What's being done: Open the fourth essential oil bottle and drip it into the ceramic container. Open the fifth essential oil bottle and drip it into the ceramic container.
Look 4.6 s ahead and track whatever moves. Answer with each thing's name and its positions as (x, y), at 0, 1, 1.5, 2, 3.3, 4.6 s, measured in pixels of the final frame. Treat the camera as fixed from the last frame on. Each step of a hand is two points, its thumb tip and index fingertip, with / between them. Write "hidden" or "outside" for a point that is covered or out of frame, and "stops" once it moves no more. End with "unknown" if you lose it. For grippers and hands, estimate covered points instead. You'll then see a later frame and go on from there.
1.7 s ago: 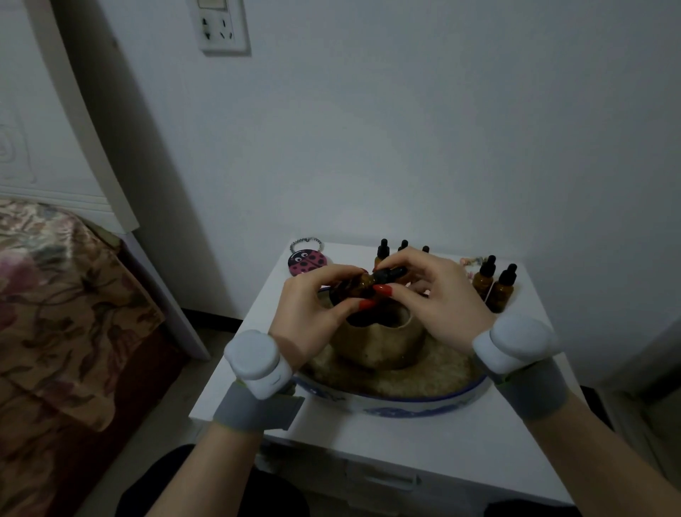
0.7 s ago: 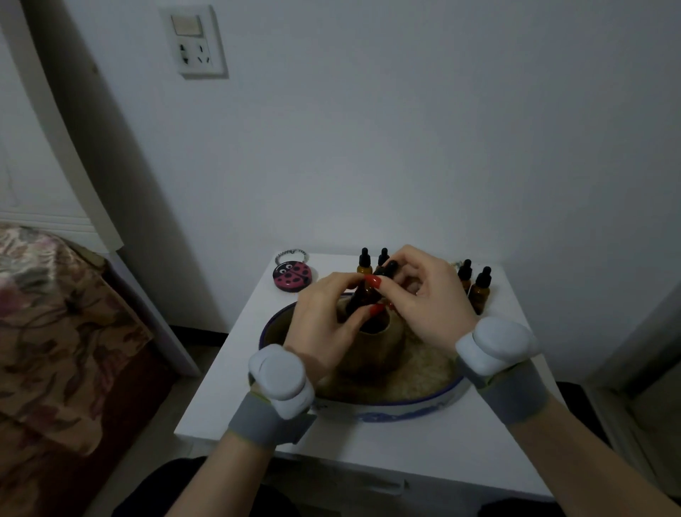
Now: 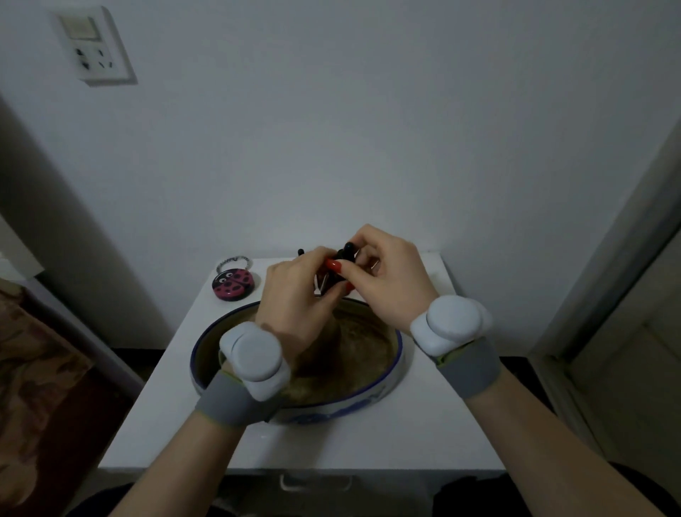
amber essential oil bottle with black cap: (335, 272) (371, 251) (364, 277) (359, 280) hidden hidden
amber essential oil bottle: (396, 280) (396, 280) (396, 280) (396, 280) (399, 281) (284, 294)
black dropper cap with glass pipette: (398, 262) (398, 262) (398, 262) (398, 262) (400, 266) (299, 261)
left hand: (346, 279)/(344, 258) (384, 255)/(374, 240) (374, 280)/(362, 264) (368, 285)/(346, 266) (397, 270)/(406, 237) (305, 301)/(281, 244)
right hand: (335, 257)/(345, 258) (417, 238)/(412, 264) (422, 238)/(413, 262) (422, 241)/(410, 266) (448, 229)/(431, 258) (288, 269)/(292, 264)

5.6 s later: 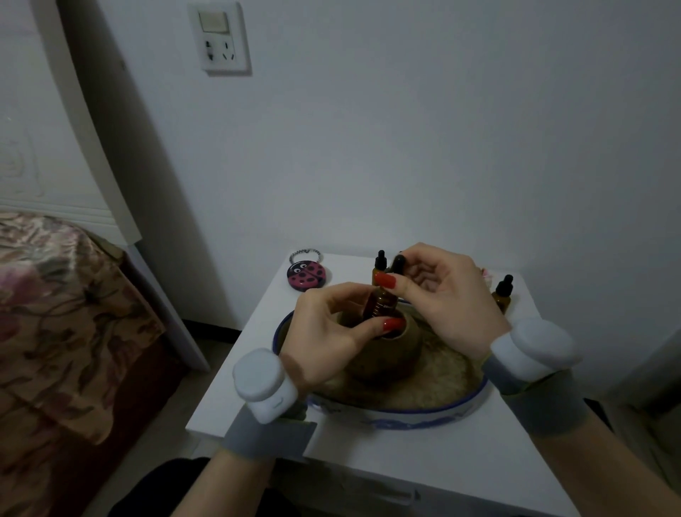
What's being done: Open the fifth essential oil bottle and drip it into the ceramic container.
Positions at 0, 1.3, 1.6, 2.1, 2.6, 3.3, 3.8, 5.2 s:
amber essential oil bottle: (380, 304) (366, 314) (372, 312) (370, 309) (375, 305) (374, 306) stops
black dropper cap with glass pipette: (396, 269) (389, 285) (390, 281) (388, 274) (391, 273) (390, 279) stops
left hand: (398, 320)/(392, 292) (380, 327)/(376, 298) (392, 328)/(385, 297) (388, 325)/(381, 294) (387, 324)/(382, 293) (385, 323)/(381, 292) (383, 321)/(383, 292) (382, 320)/(377, 286)
right hand: (379, 277)/(382, 271) (386, 296)/(373, 268) (386, 285)/(385, 266) (380, 287)/(384, 254) (390, 282)/(381, 253) (394, 272)/(391, 264) (400, 272)/(391, 262) (396, 272)/(391, 269)

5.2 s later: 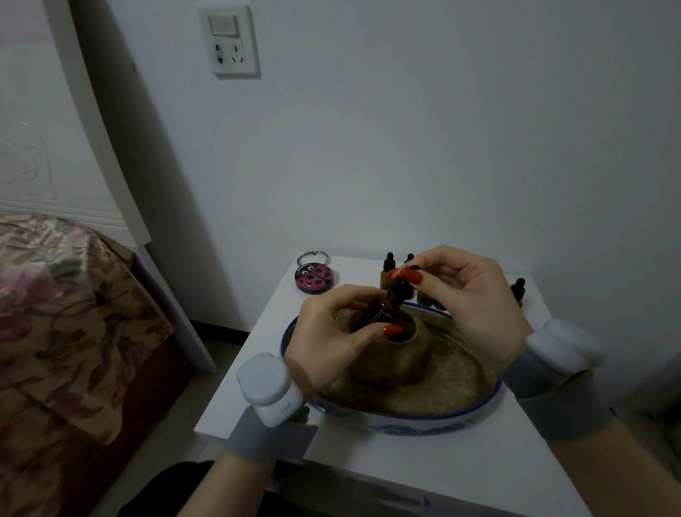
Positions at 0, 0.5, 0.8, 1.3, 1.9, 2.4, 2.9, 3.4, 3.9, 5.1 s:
amber essential oil bottle: (380, 312) (377, 310) (377, 310) (374, 312) (353, 291) (334, 281) (328, 282) stops
black dropper cap with glass pipette: (401, 287) (401, 285) (401, 286) (417, 270) (441, 257) (413, 285) (404, 290) (401, 291) (390, 294) (376, 297)
left hand: (391, 323)/(386, 289) (389, 323)/(385, 290) (387, 322)/(382, 290) (387, 323)/(384, 291) (364, 304)/(360, 276) (350, 293)/(339, 268) (345, 293)/(332, 269) (343, 291)/(331, 267) stops
right hand: (406, 275)/(401, 272) (404, 275)/(402, 268) (403, 280)/(402, 268) (427, 261)/(416, 251) (449, 247)/(442, 237) (418, 272)/(413, 266) (409, 279)/(402, 270) (406, 281)/(400, 271) (394, 285)/(389, 273) (380, 287)/(374, 279)

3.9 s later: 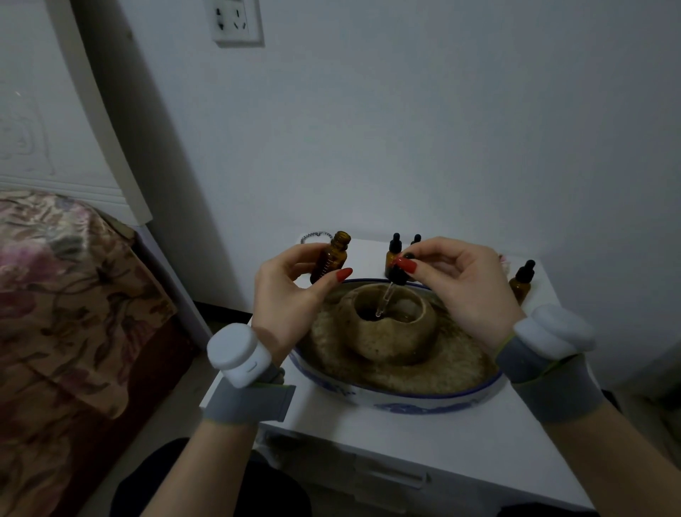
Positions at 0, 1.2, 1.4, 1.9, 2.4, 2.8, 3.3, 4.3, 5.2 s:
amber essential oil bottle: (331, 258) (331, 258) (329, 257) (326, 255) (321, 253) (319, 253) (316, 253) stops
black dropper cap with glass pipette: (399, 273) (385, 275) (383, 274) (380, 273) (370, 269) (369, 268) (369, 264) (371, 260) (377, 256)
left hand: (348, 269)/(335, 248) (347, 268)/(337, 245) (347, 267)/(336, 244) (343, 265)/(331, 242) (338, 264)/(327, 241) (337, 260)/(324, 239) (335, 260)/(323, 238) stops
right hand: (403, 263)/(398, 251) (388, 265)/(383, 257) (385, 264)/(381, 255) (384, 263)/(380, 254) (371, 258)/(368, 250) (368, 257)/(367, 249) (370, 255)/(369, 247) (376, 250)/(373, 244) (383, 246)/(379, 239)

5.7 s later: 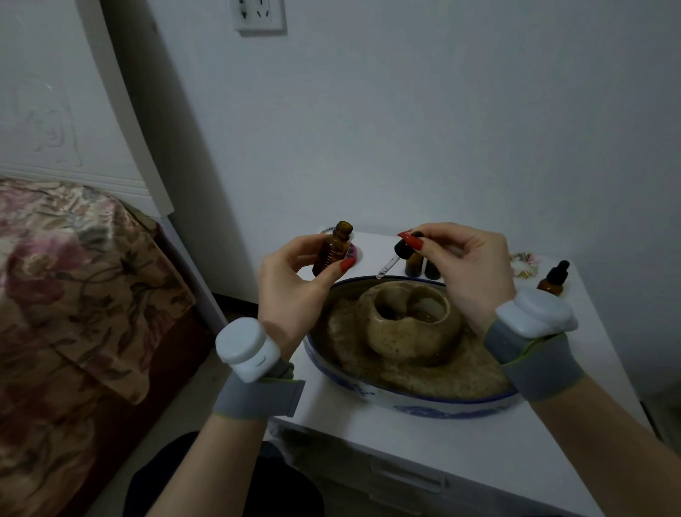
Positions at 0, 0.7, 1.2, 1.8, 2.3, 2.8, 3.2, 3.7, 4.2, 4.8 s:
amber essential oil bottle: (333, 249) (335, 250) (335, 250) (336, 250) (352, 270) (375, 281) (379, 281) (382, 284) stops
black dropper cap with glass pipette: (405, 248) (408, 246) (408, 250) (413, 247) (434, 238) (456, 227) (449, 233) (418, 259) (414, 266) (423, 269)
left hand: (353, 257)/(339, 233) (354, 258)/(341, 234) (355, 257)/(343, 233) (355, 259)/(344, 235) (366, 283)/(361, 256) (381, 294)/(386, 264) (387, 295)/(387, 264) (397, 298)/(394, 265) stops
right hand: (413, 239)/(408, 229) (417, 239)/(412, 231) (416, 240)/(409, 233) (421, 239)/(414, 232) (443, 227)/(439, 216) (469, 218)/(465, 204) (461, 226)/(459, 212) (426, 252)/(425, 236) (423, 256)/(420, 245) (419, 274)/(410, 260)

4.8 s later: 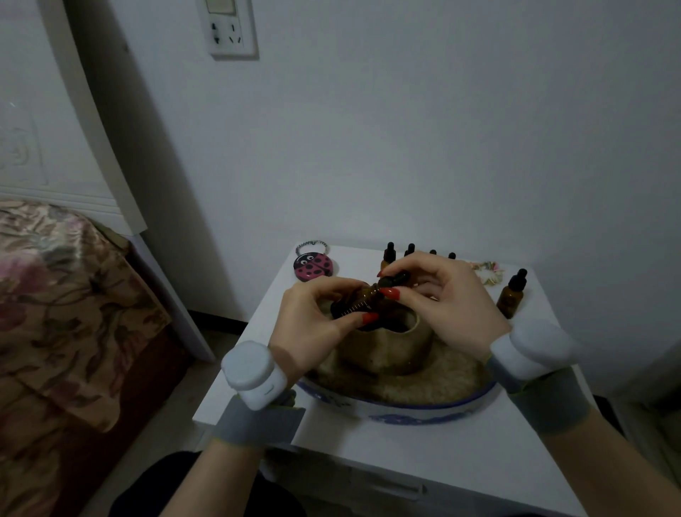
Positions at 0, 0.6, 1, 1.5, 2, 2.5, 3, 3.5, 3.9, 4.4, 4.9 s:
amber essential oil bottle: (358, 301) (363, 307) (357, 300) (365, 304) (361, 302) (364, 303) (358, 301) (371, 301) (401, 292) (463, 265) (493, 276)
black dropper cap with glass pipette: (392, 281) (393, 299) (389, 284) (394, 294) (394, 287) (392, 295) (391, 285) (404, 286) (431, 270) (476, 244) (500, 254)
left hand: (370, 312)/(366, 283) (371, 319)/(372, 286) (368, 311)/(366, 280) (377, 316)/(373, 282) (375, 313)/(371, 282) (374, 314)/(372, 280) (372, 311)/(369, 279) (388, 312)/(382, 283) (421, 300)/(417, 271) (477, 277)/(465, 262) (505, 273)/(495, 264)
right hand: (388, 287)/(379, 273) (389, 272)/(401, 315) (392, 292)/(380, 263) (387, 274)/(404, 309) (396, 293)/(381, 274) (388, 277)/(402, 310) (386, 286)/(380, 278) (392, 281)/(396, 282) (416, 269)/(424, 271) (485, 248)/(477, 237) (557, 272)/(534, 277)

